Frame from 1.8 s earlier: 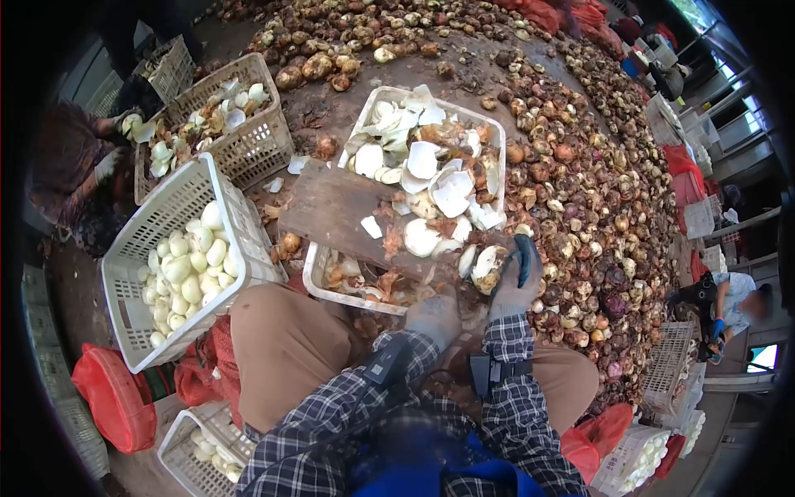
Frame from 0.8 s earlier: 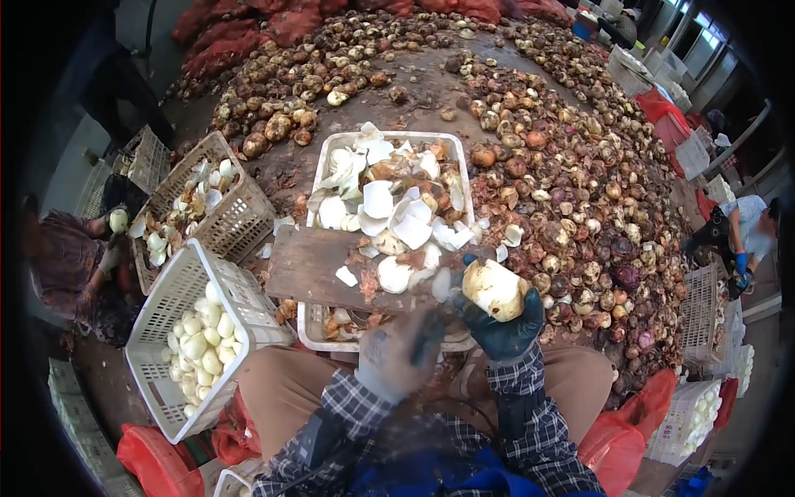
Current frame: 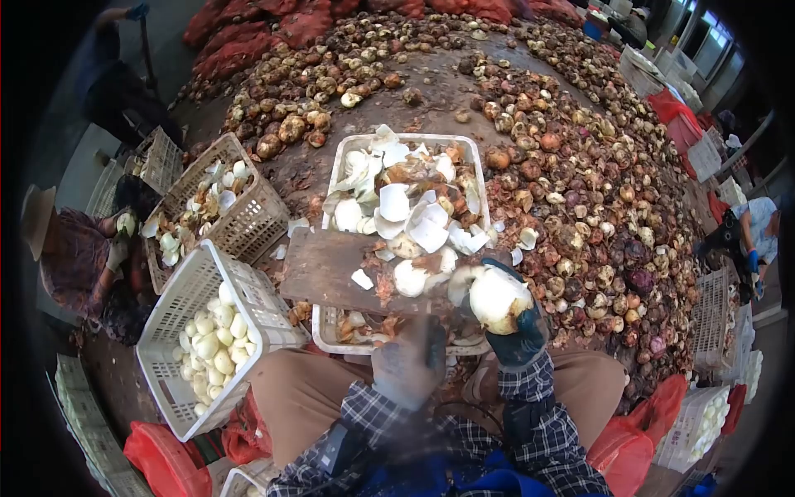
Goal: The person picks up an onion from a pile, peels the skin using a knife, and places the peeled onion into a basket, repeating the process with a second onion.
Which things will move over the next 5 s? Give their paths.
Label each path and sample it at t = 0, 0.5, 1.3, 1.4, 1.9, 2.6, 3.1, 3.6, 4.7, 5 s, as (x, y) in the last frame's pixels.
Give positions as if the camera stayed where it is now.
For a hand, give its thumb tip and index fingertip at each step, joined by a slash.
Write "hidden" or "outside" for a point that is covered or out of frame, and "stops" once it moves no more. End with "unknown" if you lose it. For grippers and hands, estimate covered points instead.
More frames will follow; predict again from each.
wooden-handled knife: (430, 317) (411, 287) (437, 322) (459, 326) (439, 315) (434, 277) (445, 296) (443, 305) (404, 292) (413, 294)
large white onion: (499, 299) (451, 318) (477, 297) (479, 297) (478, 300) (471, 309) (487, 296) (484, 285) (430, 317) (433, 325)
left hand: (436, 342)/(432, 318) (418, 297)/(430, 292) (429, 340)/(424, 301) (433, 351)/(429, 309) (433, 345)/(430, 323) (440, 306)/(429, 291) (453, 317)/(435, 294) (431, 325)/(424, 307) (405, 315)/(427, 301) (403, 314)/(435, 309)
right hand: (533, 310)/(494, 264) (475, 306)/(463, 280) (509, 303)/(475, 268) (509, 307)/(480, 267) (510, 310)/(484, 271) (507, 295)/(460, 280) (527, 288)/(483, 271) (510, 292)/(488, 264) (456, 336)/(458, 289) (457, 343)/(455, 300)

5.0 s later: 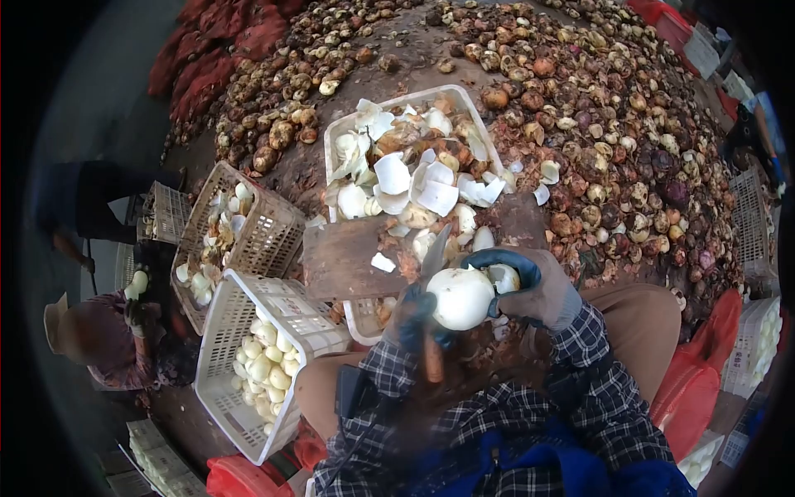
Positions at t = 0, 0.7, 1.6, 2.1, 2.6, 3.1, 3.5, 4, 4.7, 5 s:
wooden-handled knife: (431, 268) (435, 260) (397, 244) (461, 261) (423, 274) (395, 268) (416, 266) (423, 245) (410, 253) (405, 254)
large white onion: (460, 298) (445, 289) (489, 246) (487, 249) (486, 265) (623, 263) (713, 387) hidden hidden hidden
left hand: (423, 294)/(462, 277) (395, 280)/(453, 267) (440, 274)/(431, 257) (471, 290)/(439, 251) (424, 301)/(412, 266) (412, 286)/(403, 279) (430, 286)/(424, 287) (439, 262)/(437, 264) (430, 270)/(413, 244) (421, 273)/(419, 266)
right hand: (488, 314)/(477, 264) (494, 278)/(482, 250) (520, 248)/(486, 227) (520, 249)/(480, 233) (521, 267)/(477, 234) (667, 294)/(621, 215) (718, 384)/(718, 378) (698, 250)/(711, 240) (631, 226)/(642, 216) (640, 225)/(644, 222)

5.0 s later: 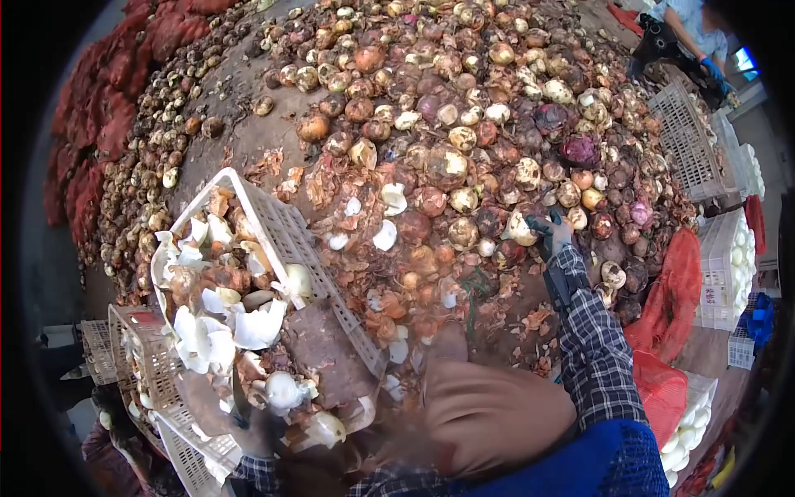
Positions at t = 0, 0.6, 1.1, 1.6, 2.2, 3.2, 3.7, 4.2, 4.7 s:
wooden-handled knife: (238, 393) (252, 384) (236, 408) (269, 406) hidden (280, 429) (303, 441) hidden hidden
mottled brown and white onion: (522, 227) (271, 363) (275, 396) (289, 384) (293, 389) (316, 384) (284, 415) (283, 416) (289, 423)
left hand: (259, 407)/(258, 396) (266, 403)/(263, 395) (265, 448)/(239, 414) (290, 433)/(276, 422) (289, 413)/(279, 392) (295, 444)/(278, 429) (317, 456)/(288, 432) (302, 456)/(287, 435) (317, 436)/(298, 413)
right hand: (535, 218)/(542, 206) (316, 394)/(227, 332) (297, 414)/(247, 358) (317, 412)/(269, 348) (316, 417)/(274, 350) (309, 363)/(310, 335) (277, 408)/(277, 382) stops

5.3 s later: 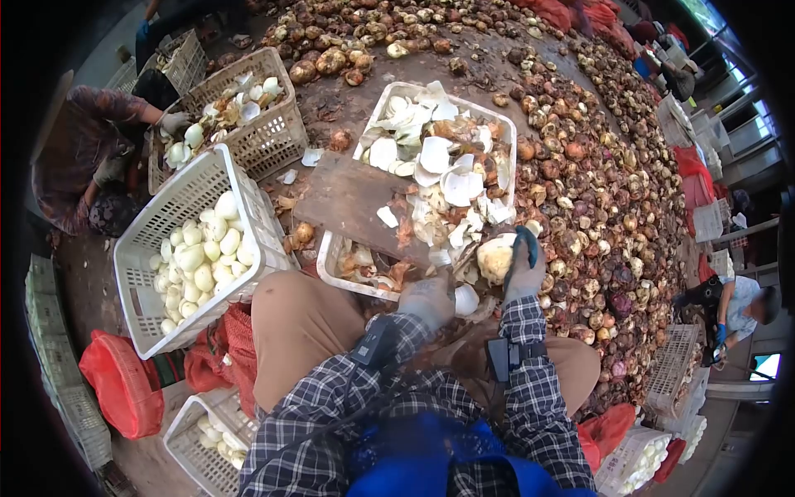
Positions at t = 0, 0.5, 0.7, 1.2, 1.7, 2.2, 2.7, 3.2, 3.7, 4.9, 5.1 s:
wooden-handled knife: (448, 273) (452, 256) (449, 260) (413, 231) (408, 232) (422, 225) (414, 215) (406, 192) (397, 168) (388, 183) (418, 198)
mottled brown and white onion: (498, 258) (490, 265) (484, 264) (454, 247) (450, 241) (462, 250) (485, 243) (491, 196) (472, 167) (438, 147) (435, 167)
left hand: (452, 297)/(441, 280) (471, 276)/(460, 275) (467, 276)/(461, 271) (438, 260)/(435, 256) (428, 251)/(431, 251) (446, 261)/(439, 254) (443, 250)/(425, 231) (462, 247)/(440, 178) (417, 205)/(412, 187) (390, 205)/(388, 179) (394, 233)/(397, 188)
right hand: (517, 241)/(521, 228) (499, 262)/(516, 240) (497, 269)/(511, 243) (470, 255)/(479, 230) (478, 249)/(492, 225) (468, 254)/(478, 226) (513, 234)/(497, 211) (524, 194)/(492, 174) (514, 143)/(462, 122) (452, 157)/(441, 117) (451, 184)/(437, 138)

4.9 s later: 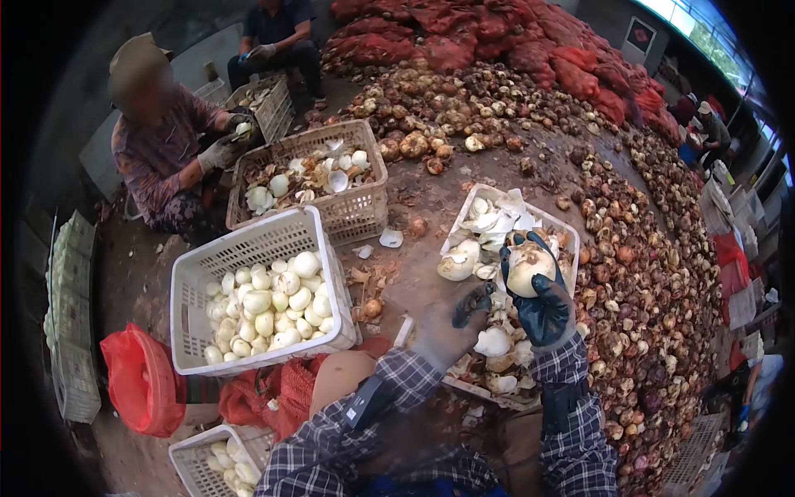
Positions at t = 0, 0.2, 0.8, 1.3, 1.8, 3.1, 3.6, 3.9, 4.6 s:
wooden-handled knife: (484, 293) (506, 309) (498, 328) (520, 307) (523, 312) (166, 437) (162, 403) (414, 300) hidden
mottled brown and white onion: (529, 268) (525, 286) (530, 317) (551, 330) (555, 337) (190, 442) hidden hidden hidden
left hand: (484, 312)/(485, 289) (482, 335)/(490, 298) (491, 336)/(492, 307) (513, 344)/(510, 329) (509, 334)/(501, 315) (179, 440)/(188, 427) (187, 409)/(185, 403) (414, 335)/(409, 314) (512, 291)/(498, 263)
right hand: (541, 280)/(533, 241) (538, 303)/(528, 260) (517, 343)/(532, 279) (571, 348)/(535, 291) (572, 342)/(555, 285) (513, 355)/(526, 334) (506, 391)/(510, 387) (487, 382)/(488, 379) (521, 298)/(533, 268)

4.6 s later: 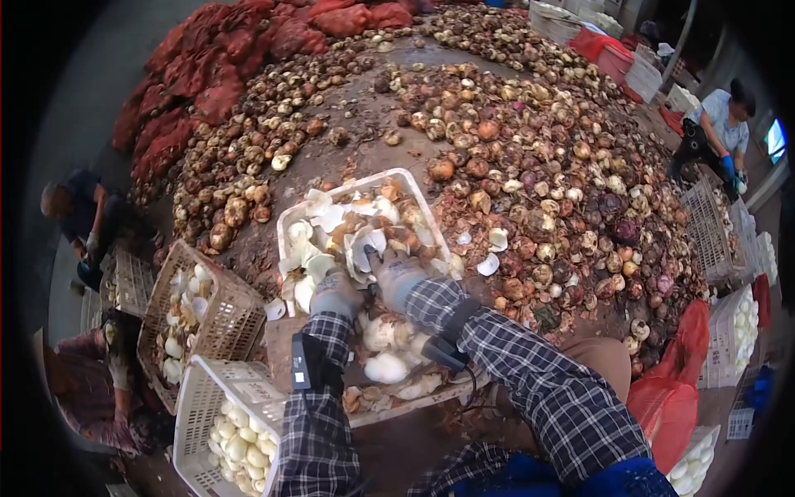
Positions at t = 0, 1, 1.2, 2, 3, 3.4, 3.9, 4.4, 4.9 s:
wooden-handled knife: hidden (351, 307) (350, 315) (337, 315) (347, 313) (361, 308) (403, 322) (429, 360) (439, 348)
orange-skinned onion: hidden hidden hidden hidden (545, 251) (510, 213) (455, 342) (450, 327) (450, 327)
left hand: (369, 295)/(338, 279) (365, 336)/(361, 324) (368, 333)/(368, 326) (354, 331)/(354, 329) (367, 328)/(365, 324) (384, 329)/(378, 320) (425, 343)/(420, 344) (437, 378)/(417, 356) (440, 372)/(424, 359)
right hand: (385, 292)/(375, 252) (554, 248)/(550, 247) (569, 282)/(569, 282) (559, 274)/(568, 261) (561, 244)/(543, 239) (524, 191)/(498, 191) (457, 357)/(451, 311) (454, 347)/(451, 290) (455, 344)/(448, 294)

